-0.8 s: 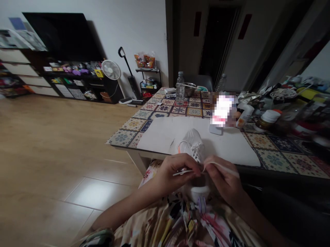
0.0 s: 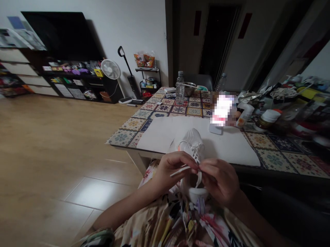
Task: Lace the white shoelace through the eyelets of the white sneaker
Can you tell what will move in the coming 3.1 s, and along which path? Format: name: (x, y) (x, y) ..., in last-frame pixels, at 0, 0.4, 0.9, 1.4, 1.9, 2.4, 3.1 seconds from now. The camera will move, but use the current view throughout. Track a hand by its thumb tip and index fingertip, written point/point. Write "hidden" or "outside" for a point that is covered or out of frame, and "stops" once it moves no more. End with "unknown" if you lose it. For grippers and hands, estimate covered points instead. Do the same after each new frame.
white shoelace: (199, 170) (203, 162) (197, 161) (197, 162) (196, 158) stops
left hand: (199, 171)/(195, 173) (187, 152)/(181, 154) (174, 147)/(172, 146) (184, 166)/(184, 169) (188, 159)/(185, 162) (188, 167)/(189, 171) (181, 164)/(179, 168)
right hand: (202, 175)/(197, 172) (225, 166)/(221, 170) (228, 168)/(229, 173) (211, 172)/(212, 174) (213, 161)/(211, 164) (202, 159)/(200, 157) (202, 161)/(202, 157)

